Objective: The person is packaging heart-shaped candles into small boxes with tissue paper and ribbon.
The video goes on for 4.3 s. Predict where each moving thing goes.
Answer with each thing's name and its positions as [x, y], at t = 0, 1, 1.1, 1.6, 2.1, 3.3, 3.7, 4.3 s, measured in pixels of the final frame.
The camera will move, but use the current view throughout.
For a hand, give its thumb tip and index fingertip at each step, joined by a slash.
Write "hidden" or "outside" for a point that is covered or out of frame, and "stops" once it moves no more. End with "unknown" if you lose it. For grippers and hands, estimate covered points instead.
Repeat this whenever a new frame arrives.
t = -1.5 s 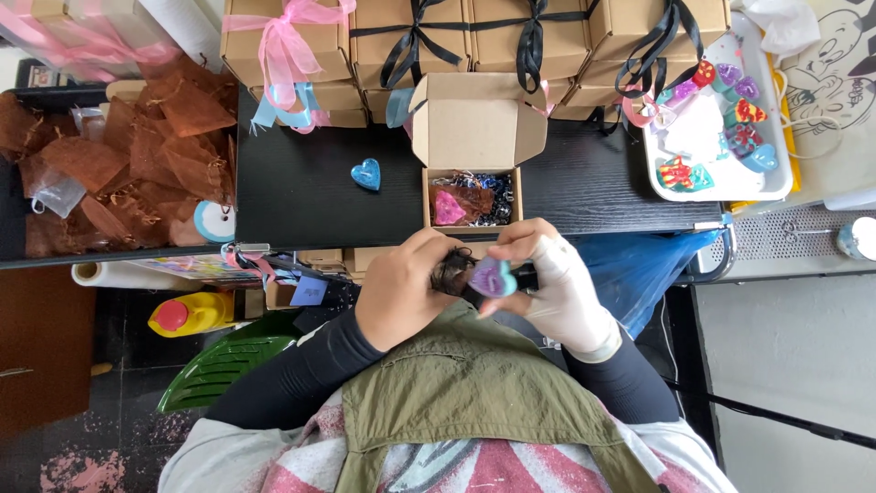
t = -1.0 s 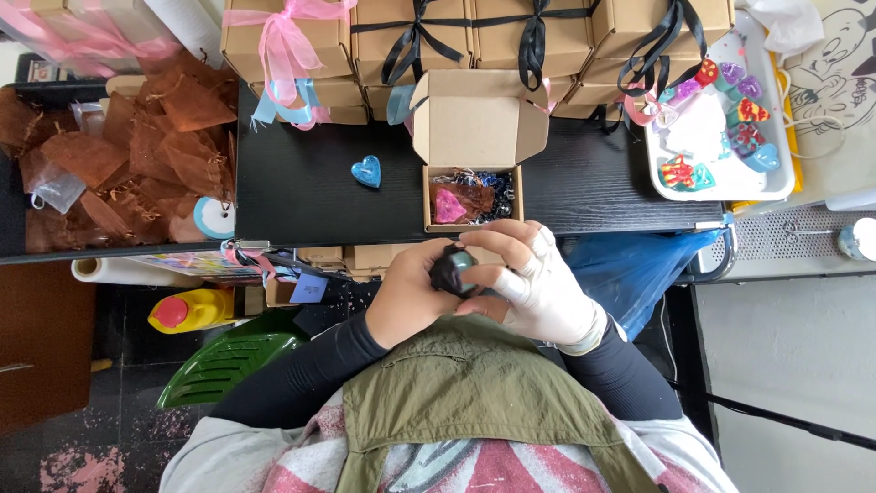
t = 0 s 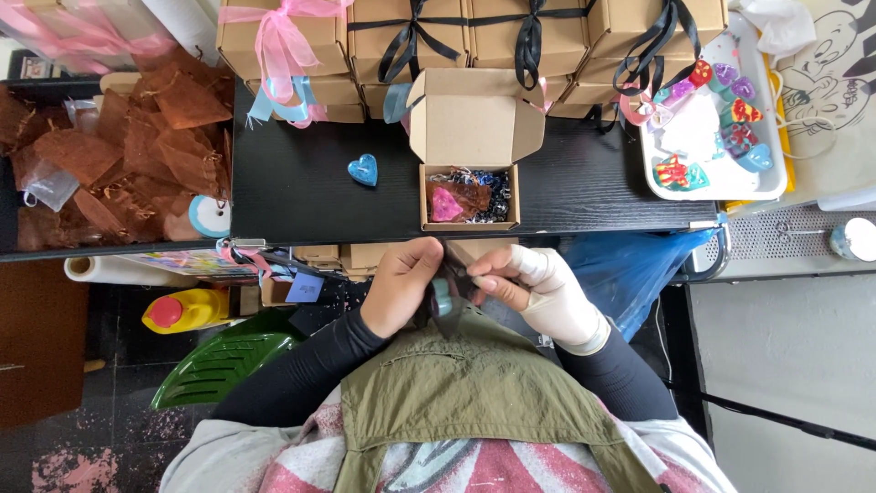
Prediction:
purple and teal heart candle: [443, 299] [515, 302] [515, 299] [497, 284] [502, 225] [469, 200] hidden hidden
black organza pouch: [449, 290] [516, 293] [515, 291] [495, 277] [508, 216] [464, 195] [471, 197] [477, 195]
left hand: [442, 253]/[456, 272] [490, 328]/[505, 277] [491, 317]/[504, 277] [493, 297]/[495, 294] [475, 263]/[450, 232] [451, 242]/[449, 236] [451, 201]/[457, 181] [451, 196]/[439, 197]
right hand: [485, 287]/[480, 279] [555, 259]/[562, 254] [546, 252]/[554, 247] [537, 247]/[545, 218] [502, 216]/[516, 196] [471, 191]/[463, 173] [469, 197]/[472, 171] [473, 204]/[491, 178]

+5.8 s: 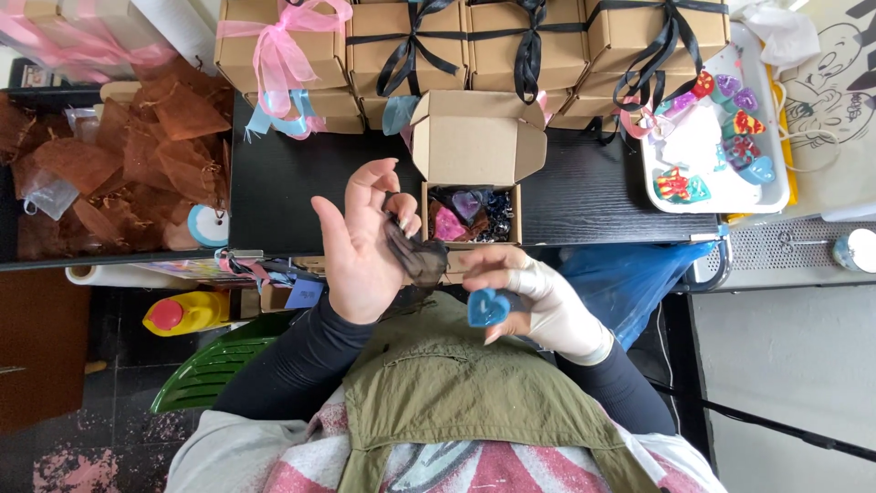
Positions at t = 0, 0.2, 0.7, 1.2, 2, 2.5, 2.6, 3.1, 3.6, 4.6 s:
blue heart candle: [487, 308] [471, 312] [478, 294] [477, 301] [487, 333] [510, 325] [514, 302] [480, 297] [453, 273] [428, 288]
black organza pouch: [418, 256] [423, 261] [445, 264] [457, 261] [444, 289] [451, 289] [452, 282] [460, 295] [454, 272] [442, 288]
left hand: [317, 200]/[397, 168] [315, 213]/[393, 177] [409, 279]/[429, 207] [430, 272]/[453, 230] [452, 317]/[439, 279] [452, 333]/[474, 289] [453, 314]/[463, 272] [477, 320]/[480, 276] [468, 303]/[465, 259] [415, 226]/[436, 208]
right hand: [484, 344]/[467, 290] [476, 352]/[452, 297] [480, 328]/[462, 277] [471, 332]/[463, 279] [493, 372]/[466, 321] [501, 363]/[489, 306] [497, 344]/[504, 280] [473, 342]/[470, 269] [466, 319]/[484, 290] [494, 317]/[503, 281]

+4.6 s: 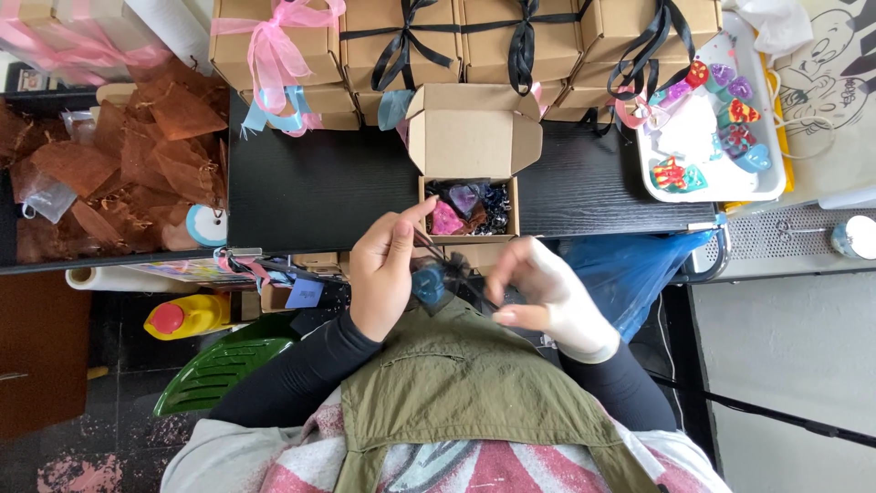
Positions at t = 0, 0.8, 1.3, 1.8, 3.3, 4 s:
black organza pouch: [464, 197] [464, 197] [464, 197] [464, 197] [464, 197] [469, 232]
blue heart candle: [428, 285] [500, 225] [495, 231] hidden [502, 227] [506, 250]
black organza pouch: [442, 285] [503, 210] [497, 213] [500, 202] [501, 220] [507, 242]
small cardboard box with hinged lid: [468, 199] [468, 199] [468, 199] [468, 199] [483, 205] [482, 239]
left hand: [415, 223]/[436, 205] [452, 242]/[444, 233] [446, 243]/[445, 237] [501, 234]/[503, 221] [457, 253]/[410, 157] [450, 270]/[432, 193]
right hand: [495, 314]/[503, 278] [500, 219]/[514, 187] [486, 228]/[493, 186] [516, 236]/[531, 224] [610, 209]/[557, 161] [608, 293]/[524, 202]

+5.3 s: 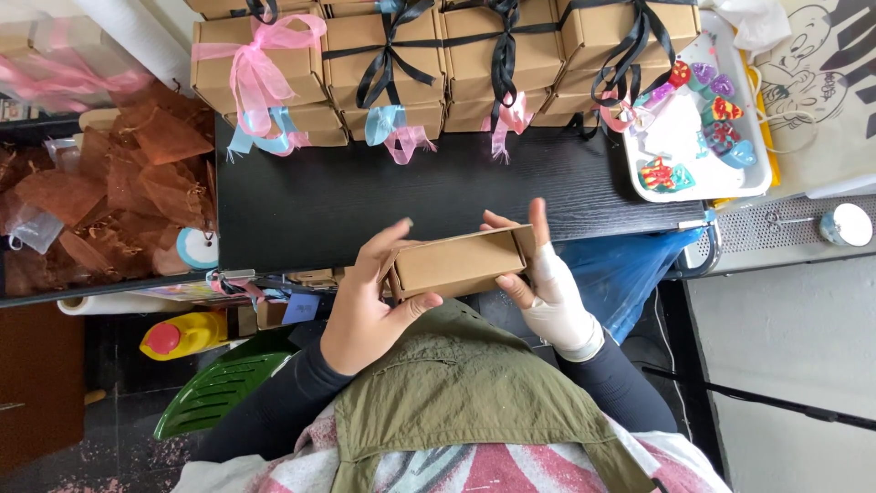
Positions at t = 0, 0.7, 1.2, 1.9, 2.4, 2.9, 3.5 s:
small cardboard box with hinged lid: [460, 263] [438, 259] [439, 206] [456, 177] stops
left hand: [438, 302]/[408, 234] [411, 279]/[401, 259] [416, 258]/[420, 247] [239, 288]/[219, 303] [226, 295]/[221, 297] [211, 285]/[200, 296] [201, 285]/[189, 295]
right hand: [496, 280]/[544, 198] [479, 287]/[485, 264] [445, 267]/[438, 223] [463, 212]/[467, 196] [465, 212]/[466, 195] [464, 212]/[463, 193] [460, 211]/[460, 190]

